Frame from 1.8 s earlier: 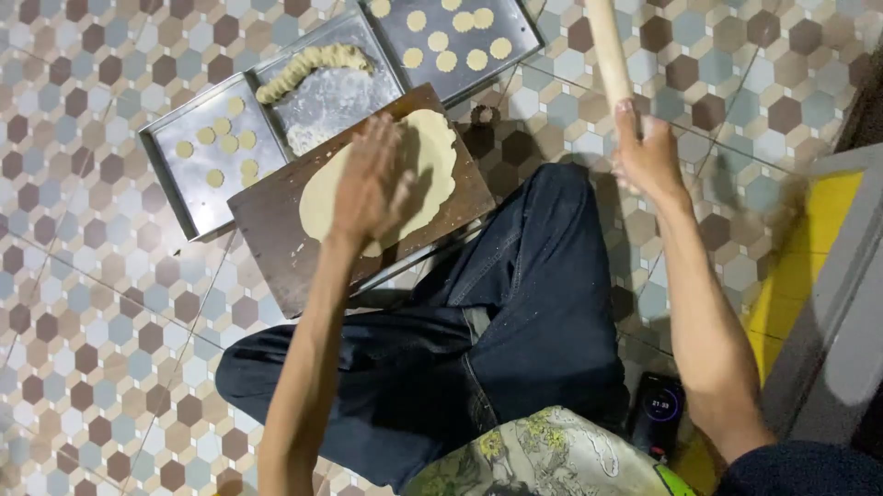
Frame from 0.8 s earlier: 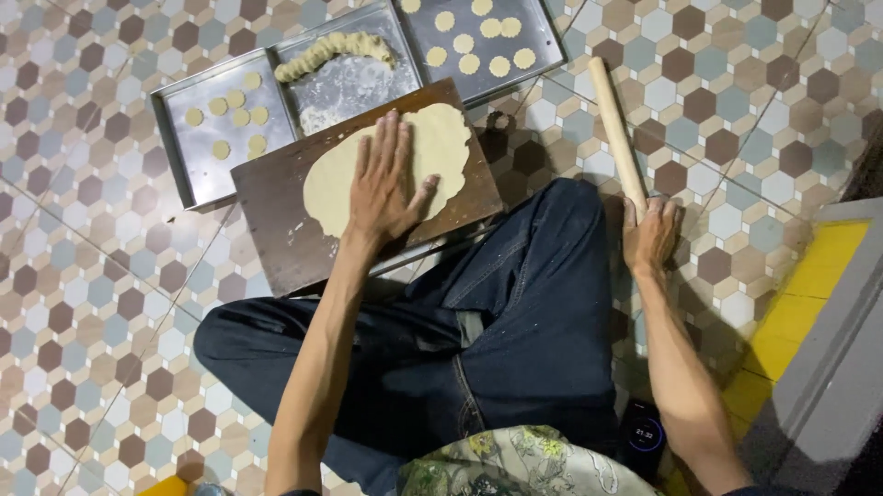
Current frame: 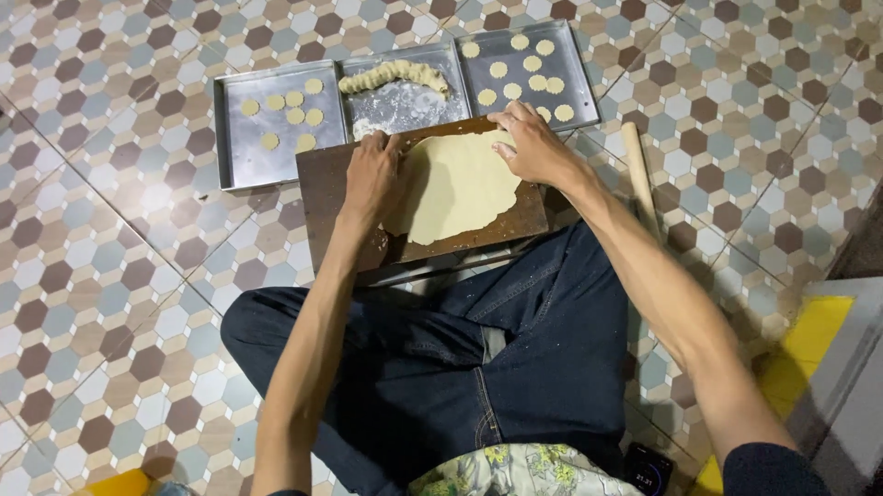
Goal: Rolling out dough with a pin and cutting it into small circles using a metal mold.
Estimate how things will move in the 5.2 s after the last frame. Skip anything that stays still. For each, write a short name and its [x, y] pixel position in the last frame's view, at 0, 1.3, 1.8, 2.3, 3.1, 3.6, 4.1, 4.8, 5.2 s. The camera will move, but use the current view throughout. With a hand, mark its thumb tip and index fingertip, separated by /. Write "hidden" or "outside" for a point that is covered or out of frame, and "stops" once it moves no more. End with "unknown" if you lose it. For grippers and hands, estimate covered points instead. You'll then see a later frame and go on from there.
flat sheet of dough: [450, 187] [421, 193] [423, 195] [426, 194] [428, 175] stops
left hand: [395, 159]/[401, 141] [369, 232]/[368, 236] [400, 191]/[373, 161] [404, 178]/[374, 155] [399, 146]/[392, 131] [432, 187]/[421, 142] [424, 197]/[385, 156] [430, 188]/[408, 144] [446, 226]/[424, 181]
right hand: [497, 145]/[491, 121] [491, 209]/[488, 206] [466, 179]/[480, 157] [463, 171]/[477, 159] [481, 139]/[482, 137] [428, 184]/[432, 142] [461, 172]/[478, 135] [442, 185]/[449, 140] [446, 230]/[453, 180]

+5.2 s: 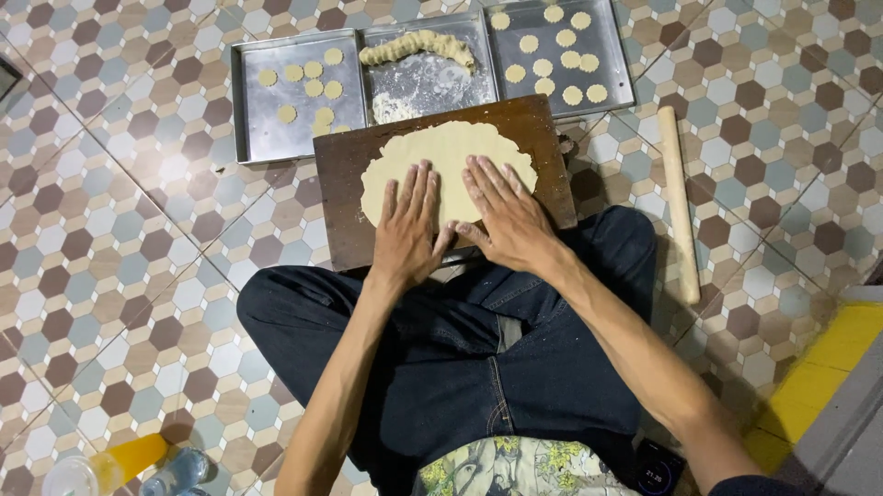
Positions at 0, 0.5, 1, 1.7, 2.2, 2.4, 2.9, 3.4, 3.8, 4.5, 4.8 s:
left hand: [456, 220]/[434, 173] [492, 203]/[478, 152] [497, 142]/[507, 93] [484, 163]/[490, 165] [471, 148]/[489, 150] [481, 141]/[494, 149] [492, 144]/[504, 138] [450, 41]/[461, 44] [424, 19]/[439, 46] [435, 39]/[441, 48] [422, 29]/[435, 49]
right hand: [457, 224]/[465, 173] [568, 122]/[485, 107] [570, 121]/[477, 102] [568, 115]/[486, 77] [553, 131]/[476, 81] [579, 121]/[497, 69] [596, 113]/[517, 55] outside outside outside outside

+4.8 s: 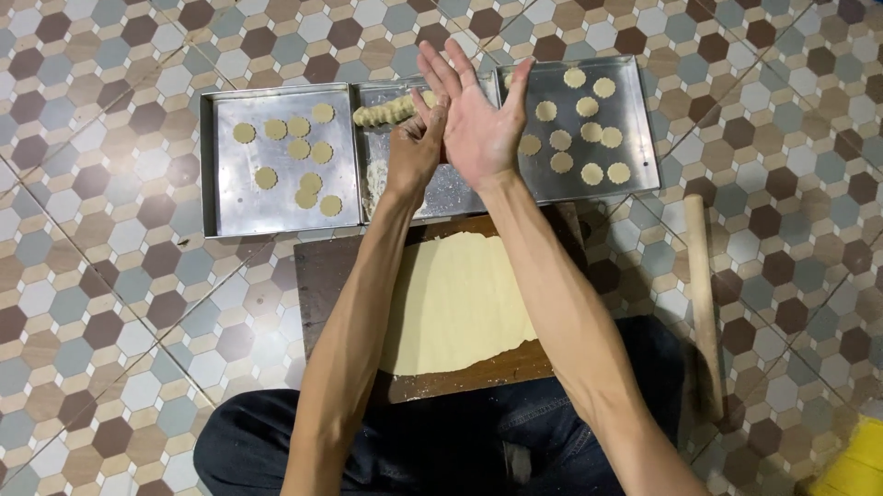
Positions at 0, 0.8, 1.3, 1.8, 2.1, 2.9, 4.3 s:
left hand: [443, 107]/[457, 129] [465, 128]/[465, 135] [452, 107]/[456, 131] [468, 130]/[480, 133] [473, 138]/[482, 135] [477, 135]/[476, 135] [465, 125]/[471, 126]
right hand: [534, 69]/[443, 36] [564, 71]/[477, 36] [549, 75]/[459, 38] [570, 81]/[485, 47] [582, 86]/[498, 53] stops

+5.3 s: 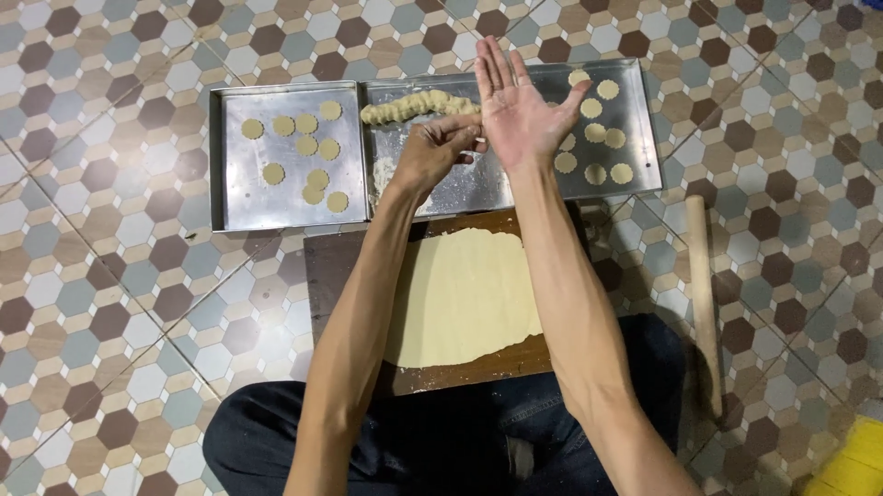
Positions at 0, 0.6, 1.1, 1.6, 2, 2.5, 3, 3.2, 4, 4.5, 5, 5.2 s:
round fluted metal cutter: hidden hidden hidden hidden hidden hidden hidden hidden hidden [601, 235] [592, 235] [623, 214]
left hand: [476, 132]/[485, 121] [515, 133]/[503, 76] [361, 75]/[449, 56] [349, 80]/[447, 48] [325, 86]/[416, 40] [360, 70]/[423, 69] [353, 69]/[418, 67] [356, 67]/[419, 66] [364, 80]/[427, 80] [448, 92]/[469, 100] [552, 246]/[545, 197] [519, 265]/[502, 201]
right hand: [593, 82]/[512, 45] [573, 74]/[493, 37] [518, 49]/[482, 36] [432, 91]/[441, 52] [563, 61]/[486, 37] [565, 48]/[480, 29] [557, 48]/[507, 41] [511, 55]/[502, 69] [470, 89]/[510, 47] [638, 212]/[638, 198] [608, 209]/[602, 194] [609, 215]/[624, 186]

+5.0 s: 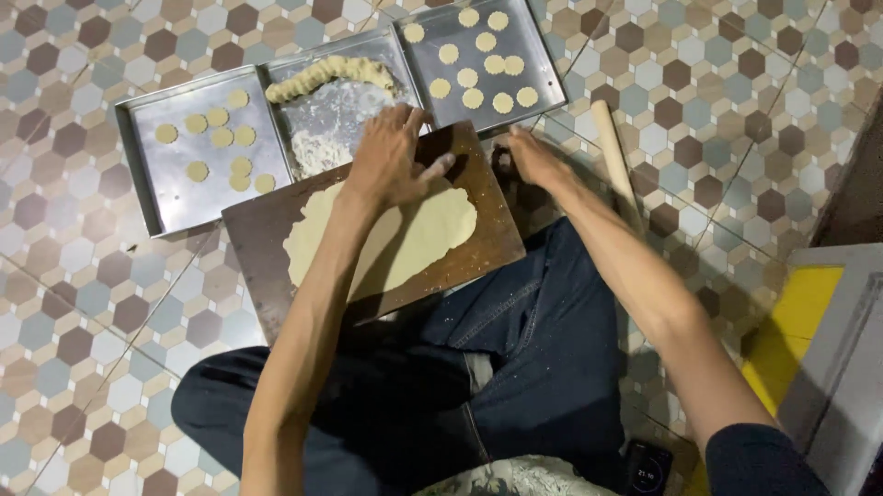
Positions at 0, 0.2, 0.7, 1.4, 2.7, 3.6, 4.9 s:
wooden rolling pin: [624, 187] [624, 187] [624, 187] [624, 187] [437, 195] [439, 171] [452, 178]
round fluted metal cutter: [505, 160] [522, 130] [454, 217] stops
left hand: [446, 163]/[427, 122] [418, 185]/[389, 134] [403, 190]/[371, 156] [402, 187]/[371, 154] [406, 185]/[373, 152] [401, 185]/[369, 153] [371, 153]/[349, 129]
right hand: [507, 129]/[508, 122] [512, 136]/[518, 106] [456, 233]/[448, 205] [636, 240]/[659, 233] [469, 296]/[468, 267] [477, 281]/[472, 237] [492, 270]/[504, 229]

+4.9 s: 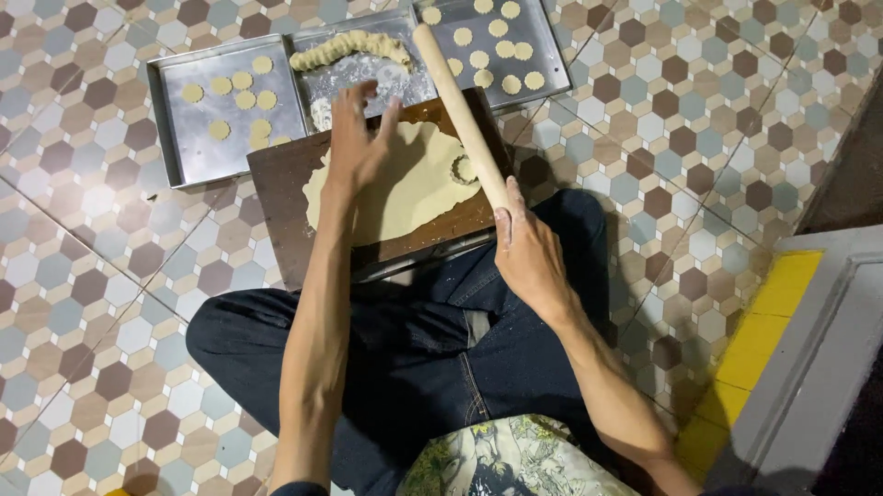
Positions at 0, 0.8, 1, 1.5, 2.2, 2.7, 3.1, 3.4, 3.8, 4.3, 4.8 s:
wooden rolling pin: [469, 132] [469, 123] [465, 115] [475, 130] [531, 137] [554, 144] [553, 147] [541, 149] [532, 147] [505, 130] [466, 137]
round fluted metal cutter: [465, 169] hidden hidden hidden [475, 160] [469, 158] [449, 143] [452, 141] [454, 143] [458, 144] hidden
left hand: [398, 101]/[378, 82] [531, 75]/[504, 53] [520, 70]/[505, 56] [535, 45]/[527, 45] [473, 182]/[468, 147] [473, 159]/[466, 139] [452, 149]/[441, 123] [455, 154]/[446, 127] [463, 157]/[454, 131] [467, 152]/[454, 122] [477, 15]/[470, 20]
right hand: [502, 214]/[515, 179] [497, 219]/[501, 176] [503, 234]/[488, 178] [508, 205]/[504, 170] [547, 202]/[537, 176] [564, 210]/[563, 186] [563, 211]/[561, 189] [553, 217]/[556, 191] [550, 222]/[553, 193] [530, 228]/[536, 194] [492, 225]/[501, 178]

